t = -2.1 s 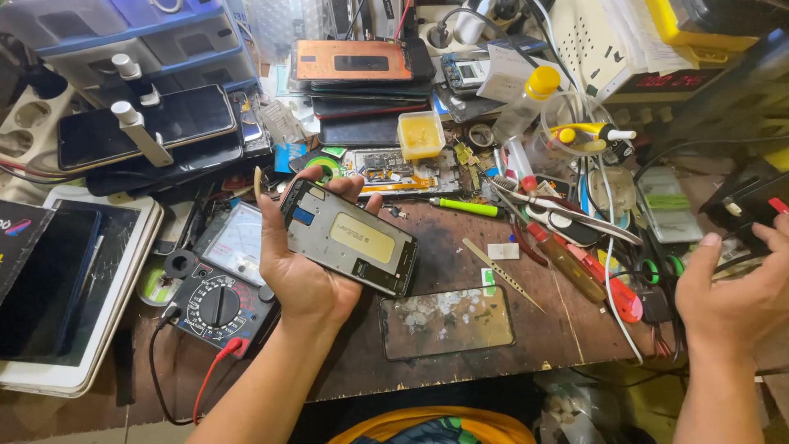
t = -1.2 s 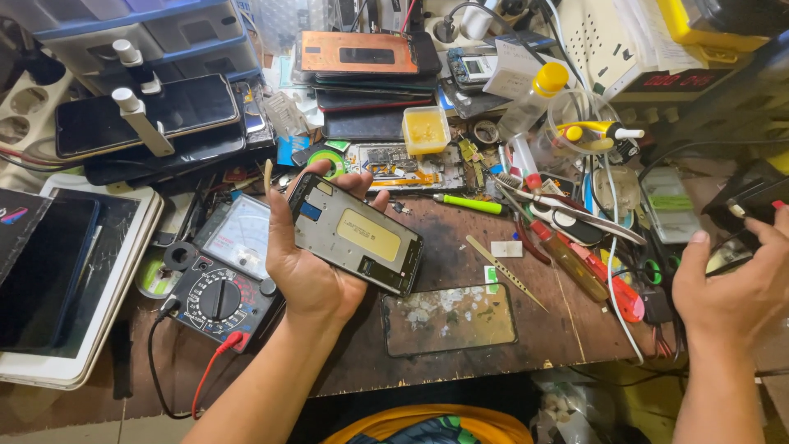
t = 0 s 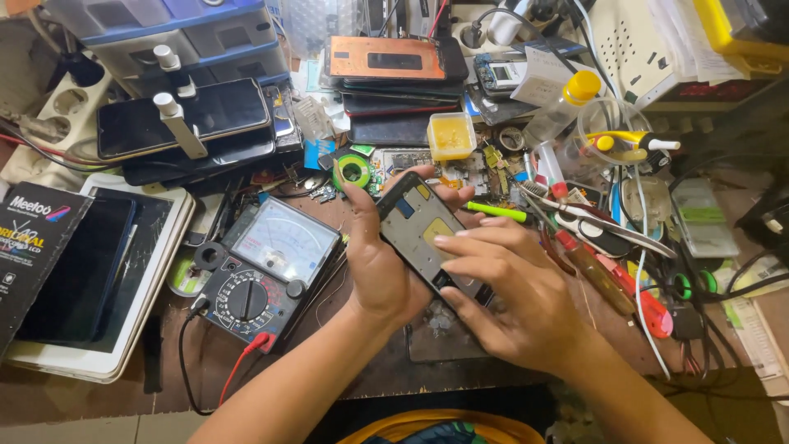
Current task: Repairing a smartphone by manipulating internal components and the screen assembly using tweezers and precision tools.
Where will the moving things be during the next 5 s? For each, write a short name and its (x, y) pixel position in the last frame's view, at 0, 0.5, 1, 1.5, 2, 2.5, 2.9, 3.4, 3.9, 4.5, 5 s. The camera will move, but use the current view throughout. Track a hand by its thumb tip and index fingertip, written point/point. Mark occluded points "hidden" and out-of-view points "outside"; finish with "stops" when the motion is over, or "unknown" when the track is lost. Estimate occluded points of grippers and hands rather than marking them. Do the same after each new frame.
gray smartphone chassis: (432, 241) (427, 233) (435, 236) (428, 237) (428, 237) (385, 222) (404, 230) (409, 244) (414, 253) (439, 275) (449, 290)
metal tweezers with holes: (531, 278) (531, 278) (531, 278) (531, 278) (531, 278) (524, 272) (518, 267) (521, 271) (538, 268) (565, 204) (525, 189)
left hand: (349, 187)/(430, 172) (347, 197)/(413, 174) (354, 210)/(415, 175) (345, 221)/(411, 181) (352, 231)/(419, 178) (272, 202)/(344, 163) (287, 198)/(366, 169) (275, 210)/(383, 173) (283, 212)/(396, 178) (347, 196)/(432, 191) (374, 204)/(459, 214)
right hand: (443, 291)/(447, 268) (424, 275)/(418, 261) (432, 277)/(418, 262) (427, 282)/(418, 267) (431, 281)/(429, 267) (478, 263)/(474, 254) (510, 266)/(524, 256) (523, 278)/(544, 279) (547, 270)/(552, 270) (556, 231)/(564, 216) (500, 187)/(520, 183)

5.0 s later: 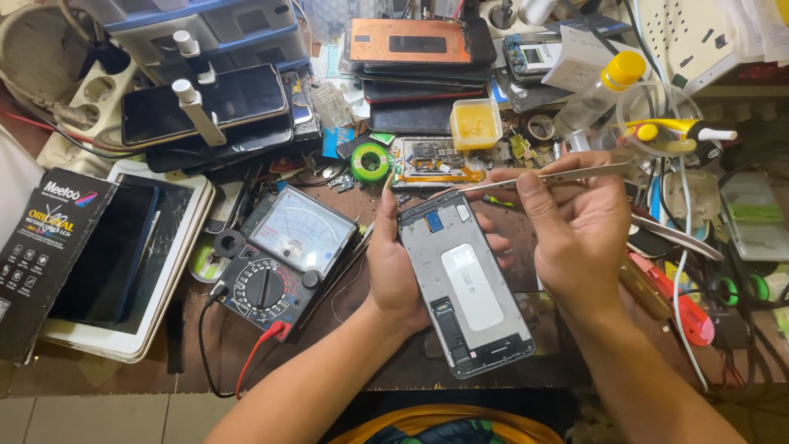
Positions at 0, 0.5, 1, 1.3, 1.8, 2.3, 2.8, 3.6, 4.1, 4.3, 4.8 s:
gray smartphone chassis: (465, 282) (465, 277) (465, 277) (463, 277) (460, 279) (462, 281) (459, 279) (457, 278) (456, 271) stops
metal tweezers with holes: (551, 176) (540, 211) (538, 218) (528, 218) (526, 219) (534, 229) (534, 233) (522, 229) (537, 235) (534, 239) (527, 239)
left hand: (388, 190)/(478, 203) (384, 185)/(476, 194) (383, 187)/(464, 186) (391, 190)/(463, 186) (389, 187)/(460, 186) (389, 190)/(471, 188) (389, 190)/(470, 187) (387, 181)/(461, 184) stops
right hand: (523, 173)/(546, 170) (491, 199)/(490, 191) (491, 206)/(491, 199) (483, 206)/(477, 197) (471, 202)/(467, 200) (481, 204)/(474, 201) (486, 211)/(479, 206) (484, 204)/(474, 203) (487, 209)/(480, 206) (481, 214)/(473, 208) (479, 214)/(473, 206)

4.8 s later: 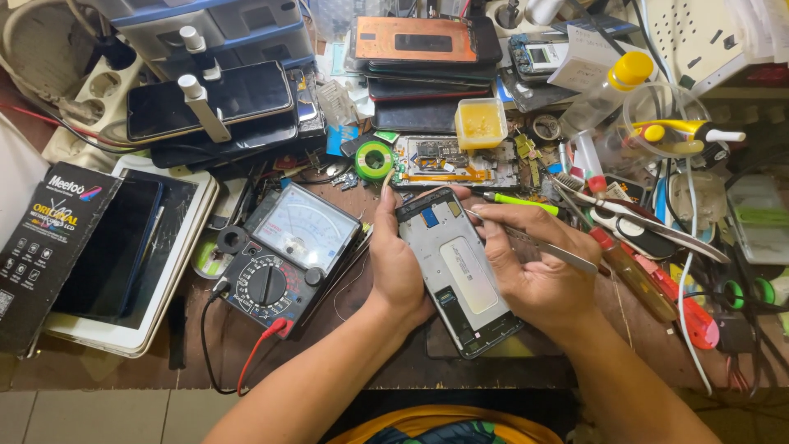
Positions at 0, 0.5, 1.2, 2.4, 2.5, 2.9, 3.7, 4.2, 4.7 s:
gray smartphone chassis: (459, 273) (459, 274) (461, 278) (462, 275) (461, 274) (440, 246) (427, 224) (437, 225) (474, 283)
metal tweezers with holes: (535, 242) (534, 255) (529, 231) (580, 247) (569, 237) (589, 234) (584, 203) (562, 220) (560, 255)
left hand: (388, 186)/(465, 184) (393, 184)/(473, 184) (388, 179)/(467, 181) (402, 186)/(485, 189) (401, 187)/(483, 188) (357, 189)/(425, 166) (316, 200)/(380, 166) (328, 211)/(387, 162) (479, 338)/(476, 276)
right hand: (486, 216)/(479, 207) (484, 222)/(472, 224) (480, 204)/(474, 205) (550, 246)/(507, 219) (532, 237)/(496, 206) (567, 228)/(516, 209) (552, 189)/(534, 182) (500, 209)/(503, 198) (510, 246)/(507, 239)

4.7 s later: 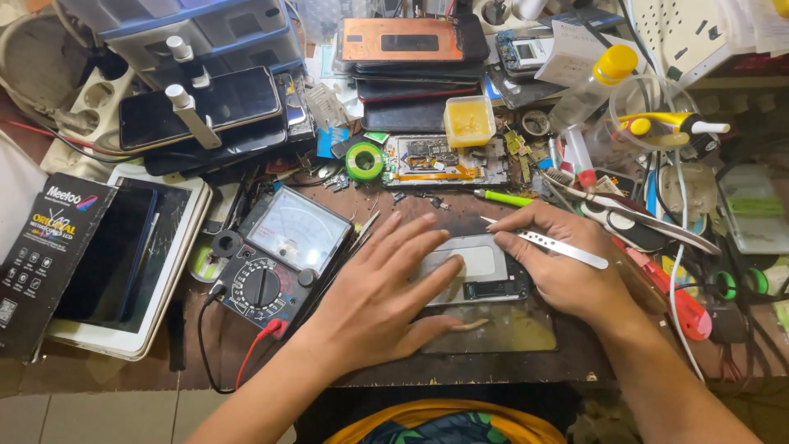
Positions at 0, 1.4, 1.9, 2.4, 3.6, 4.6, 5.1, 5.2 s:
metal tweezers with holes: (546, 243) (529, 286) (529, 288) (529, 287) (526, 279) (548, 289) (543, 264) (546, 254)
left hand: (465, 325)/(459, 265) (459, 300)/(448, 253) (459, 300)/(448, 253) (458, 300)/(449, 253) (458, 301)/(449, 254) (456, 301)/(449, 255) (458, 307)/(450, 258) (459, 308)/(452, 260)
right hand: (498, 236)/(494, 229) (527, 265)/(495, 249) (535, 268)/(494, 250) (535, 267)/(493, 247) (522, 256)/(490, 242) (508, 263)/(502, 262) (510, 243)/(507, 224) (509, 233)/(507, 223)

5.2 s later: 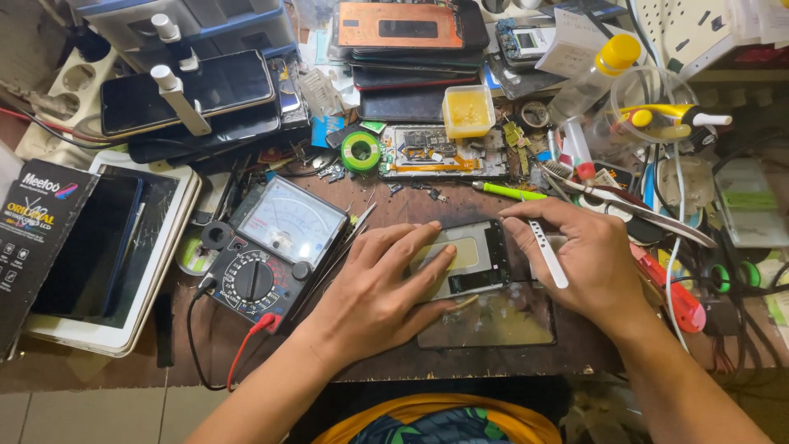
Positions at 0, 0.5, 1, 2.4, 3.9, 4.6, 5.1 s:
metal tweezers with holes: (544, 247) (558, 228) (567, 227) (528, 155) (514, 249) (549, 211) (566, 193)
copper-backed screen assembly: (399, 26) (399, 26) (399, 26) (399, 26) (429, 184) (421, 208) (436, 219)
left hand: (455, 301)/(450, 252) (457, 310)/(448, 257) (451, 306)/(440, 254) (456, 310)/(442, 253) (399, 138)/(438, 123) (342, 161)/(425, 152) (405, 163)/(447, 167)
right hand: (507, 225)/(505, 215) (503, 212)/(503, 224) (507, 205)/(506, 227) (482, 155)/(480, 136) (466, 245)/(457, 208) (506, 215)/(498, 192) (506, 181)/(498, 170)

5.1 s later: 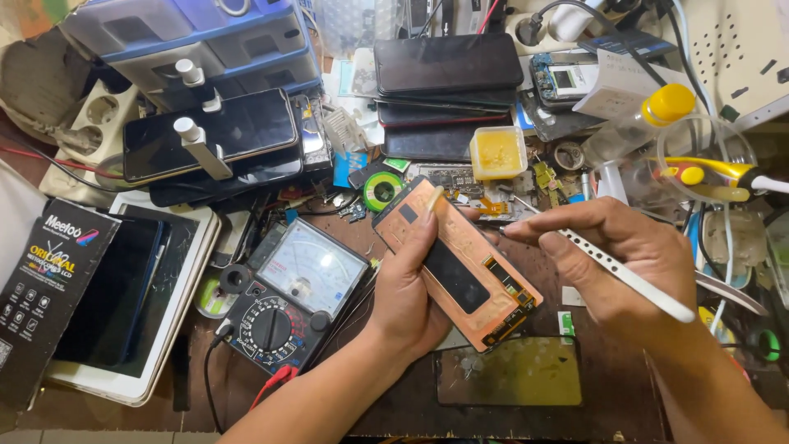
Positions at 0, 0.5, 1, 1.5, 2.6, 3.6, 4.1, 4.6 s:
metal tweezers with holes: (607, 261) (578, 216) (595, 219) (594, 222) (590, 219) (585, 219) stops
copper-backed screen assembly: (459, 264) (466, 279) (472, 282) (474, 287) (472, 294) (469, 286) stops
left hand: (429, 211)/(474, 214) (447, 222)/(490, 230) (457, 228)/(492, 240) (459, 232)/(508, 249) (466, 235)/(509, 254) (458, 228)/(495, 241) (455, 229)/(501, 242) (461, 232)/(501, 238)
right hand: (539, 241)/(531, 227) (522, 222)/(509, 214) (532, 222)/(519, 222) (529, 229)/(514, 231) (531, 229)/(517, 237) (528, 227)/(510, 229) (531, 231)/(519, 237) (530, 235)/(518, 242)

